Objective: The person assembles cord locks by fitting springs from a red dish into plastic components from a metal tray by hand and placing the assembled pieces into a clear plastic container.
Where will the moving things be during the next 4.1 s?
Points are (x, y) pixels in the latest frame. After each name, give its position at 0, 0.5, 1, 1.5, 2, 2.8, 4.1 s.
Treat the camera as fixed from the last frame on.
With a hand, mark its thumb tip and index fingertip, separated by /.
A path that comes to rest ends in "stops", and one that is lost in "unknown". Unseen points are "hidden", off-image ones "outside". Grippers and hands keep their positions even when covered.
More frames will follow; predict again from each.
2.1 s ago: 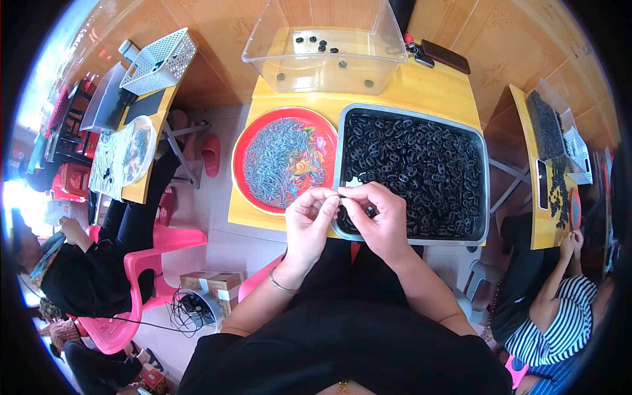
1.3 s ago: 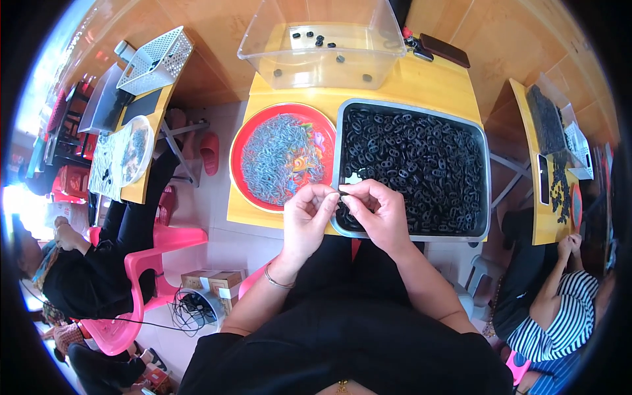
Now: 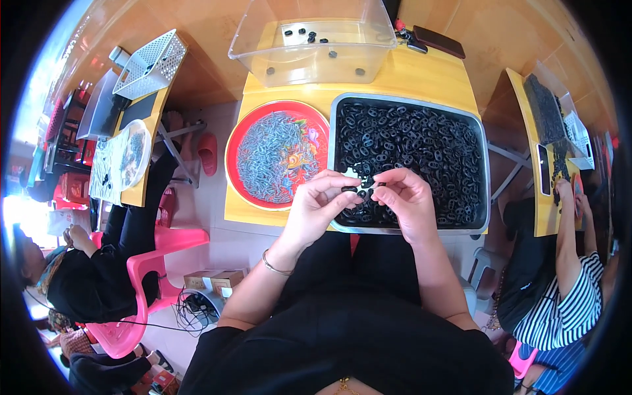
black plastic cord lock body: (376, 185) (363, 190) (358, 193) (349, 197) (351, 191) (348, 192) (352, 208)
black plastic cord lock plunger: (350, 189) (341, 190) (341, 193) (345, 197) (343, 189) (345, 191) (350, 208)
left hand: (355, 190)/(358, 183) (343, 195)/(342, 184) (340, 199)/(332, 192) (338, 196)/(340, 186) (340, 196)/(340, 178) (342, 198)/(343, 181) (343, 206)/(339, 184)
right hand: (381, 188)/(381, 176) (364, 194)/(364, 182) (360, 196)/(362, 185) (356, 199)/(357, 189) (360, 195)/(357, 184) (359, 194)/(362, 187) (350, 222)/(346, 203)

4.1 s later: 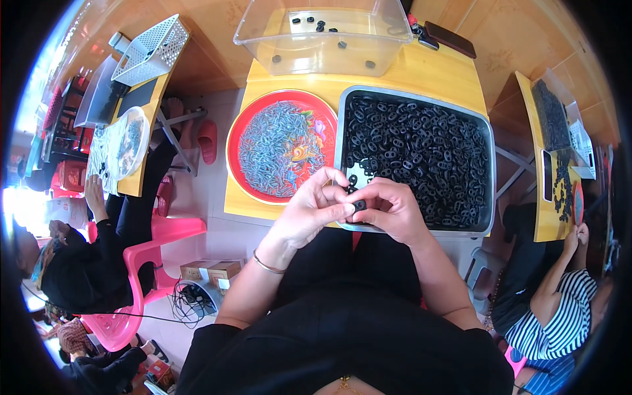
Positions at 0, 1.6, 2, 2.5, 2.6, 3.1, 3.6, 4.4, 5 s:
black plastic cord lock body: (359, 205) hidden hidden hidden hidden (310, 52) stops
small metal spring: hidden hidden hidden hidden hidden hidden hidden (330, 182) (346, 180)
left hand: (351, 203)/(347, 180) (315, 90)/(313, 81) (326, 88)/(323, 84) (340, 25)/(330, 30) (336, 35)/(325, 38) (297, 167)/(296, 165) (296, 164)/(296, 160) (326, 180)/(333, 173) (340, 184)/(344, 173)
right hand: (357, 219)/(354, 200) (363, 185)/(360, 179) (366, 188)/(361, 182) (371, 189)/(364, 183) (372, 189)/(367, 182) (376, 187)/(371, 181) (376, 180)/(373, 174) (382, 169)/(379, 163) (370, 171)/(367, 167)

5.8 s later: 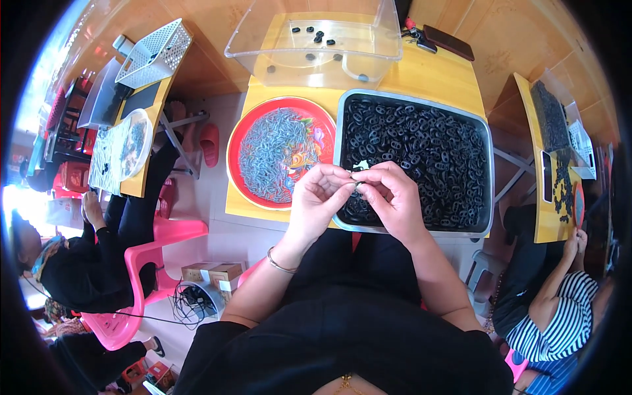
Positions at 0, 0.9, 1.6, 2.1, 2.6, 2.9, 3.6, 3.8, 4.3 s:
black plastic cord lock body: (359, 184) (358, 189) (365, 190) (367, 187) (368, 189) (368, 187) (367, 190) (369, 186) (369, 192)
left hand: (353, 185)/(349, 171) (356, 190)/(355, 181) (353, 190)/(357, 185) (356, 188)/(359, 185) (358, 189)/(362, 189) (356, 186)/(361, 187) (358, 192)/(360, 185) (360, 193)/(361, 181) (363, 196)/(361, 187)
right hand: (366, 184)/(363, 176) (363, 189)/(362, 184) (372, 190)/(375, 174) (372, 187)/(378, 175) (374, 192)/(377, 182) (374, 189)/(377, 178) (373, 191)/(375, 182) (372, 187)/(372, 179) (375, 193)/(374, 184)

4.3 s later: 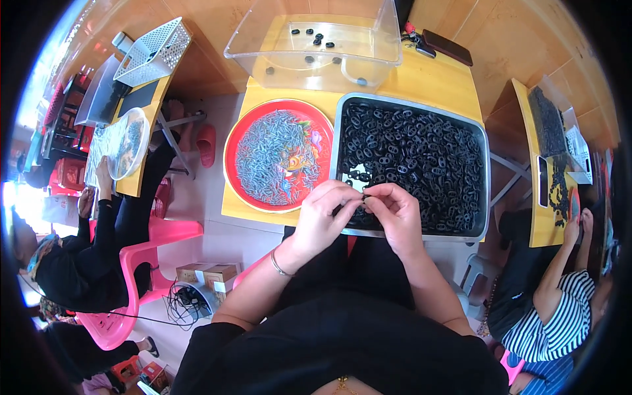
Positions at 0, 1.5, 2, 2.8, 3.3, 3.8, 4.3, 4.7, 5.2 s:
black plastic cord lock body: (365, 197) (366, 196) (362, 197) (362, 199) (360, 199) (358, 205) (357, 213) (356, 211) (359, 200)
black plastic cord lock plunger: hidden (355, 198) (355, 198) (357, 199) (357, 199) (356, 205) (356, 213) (355, 211) (357, 200)
left hand: (359, 200)/(357, 192) (349, 202)/(352, 189) (350, 201)/(352, 186) (352, 205)/(354, 191) (351, 205)/(354, 190) (349, 207)/(356, 193) (348, 207)/(339, 198) (348, 207)/(339, 198) (351, 199)/(342, 192)
right hand: (371, 198)/(370, 189) (372, 201)/(373, 189) (371, 202)/(372, 191) (372, 202)/(373, 193) (370, 204)/(371, 194) (365, 209)/(366, 196) (355, 224)/(354, 203) (356, 222)/(353, 203) (363, 208)/(363, 190)

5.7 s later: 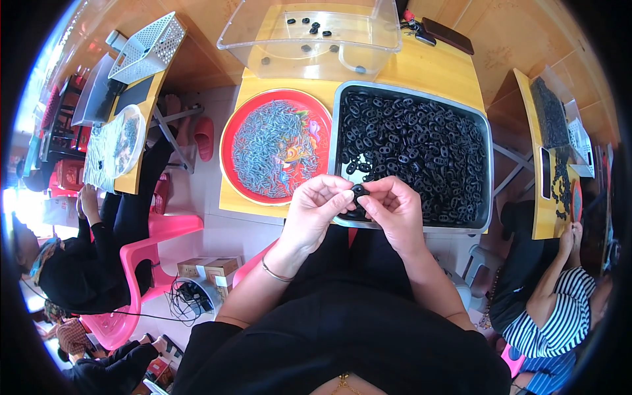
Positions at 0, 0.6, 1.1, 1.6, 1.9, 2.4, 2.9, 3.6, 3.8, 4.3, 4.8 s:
black plastic cord lock body: (359, 191) (358, 197) (357, 201) (364, 208) (363, 197) (362, 196) (360, 199) (363, 206) (362, 206) (363, 201) (332, 104)
black plastic cord lock plunger: (357, 191) (357, 196) (356, 202) (365, 209) (363, 196) (362, 195) (360, 197) (364, 204) (364, 205) (365, 199) hidden
left hand: (349, 191)/(351, 182) (348, 194)/(348, 184) (348, 198)/(343, 184) (354, 201)/(346, 185) (353, 193)/(345, 184) (354, 196)/(356, 186) (351, 194)/(353, 187) (352, 197)/(346, 194) (352, 198)/(345, 196) (352, 193)/(345, 191) (353, 87)/(344, 86)
right hand: (367, 197)/(368, 186) (362, 207)/(360, 189) (357, 209)/(357, 192) (361, 223)/(358, 195) (365, 207)/(364, 181) (367, 203)/(364, 177) (362, 204)/(359, 179) (363, 214)/(356, 193) (361, 215)/(356, 195) (367, 205)/(356, 188) (383, 165)/(373, 140)

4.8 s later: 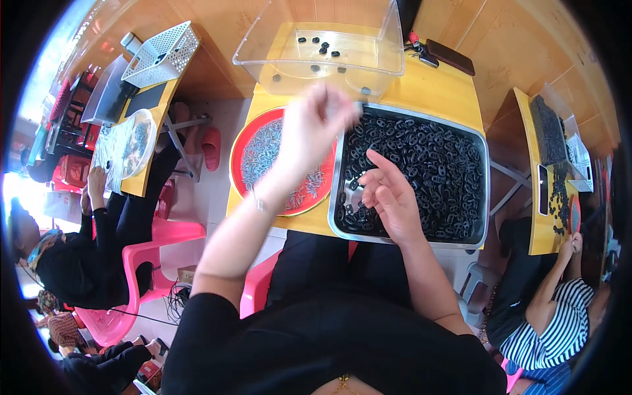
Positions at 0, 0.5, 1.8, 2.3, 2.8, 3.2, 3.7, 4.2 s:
black plastic cord lock body: (337, 124) (313, 54) stops
black plastic cord lock body: hidden hidden (349, 187) (365, 193) stops
left hand: (357, 107)/(348, 106) (315, 143)/(313, 136) (294, 181)/(294, 176) (354, 195)/(354, 185) (358, 201)/(355, 191) (359, 203)/(355, 193) (359, 203)/(358, 192) (359, 199)/(359, 196)
right hand: (383, 180)/(373, 157) (383, 196)/(379, 191) (366, 184)/(363, 179) (373, 192)/(368, 179) (373, 197)/(374, 192) stops

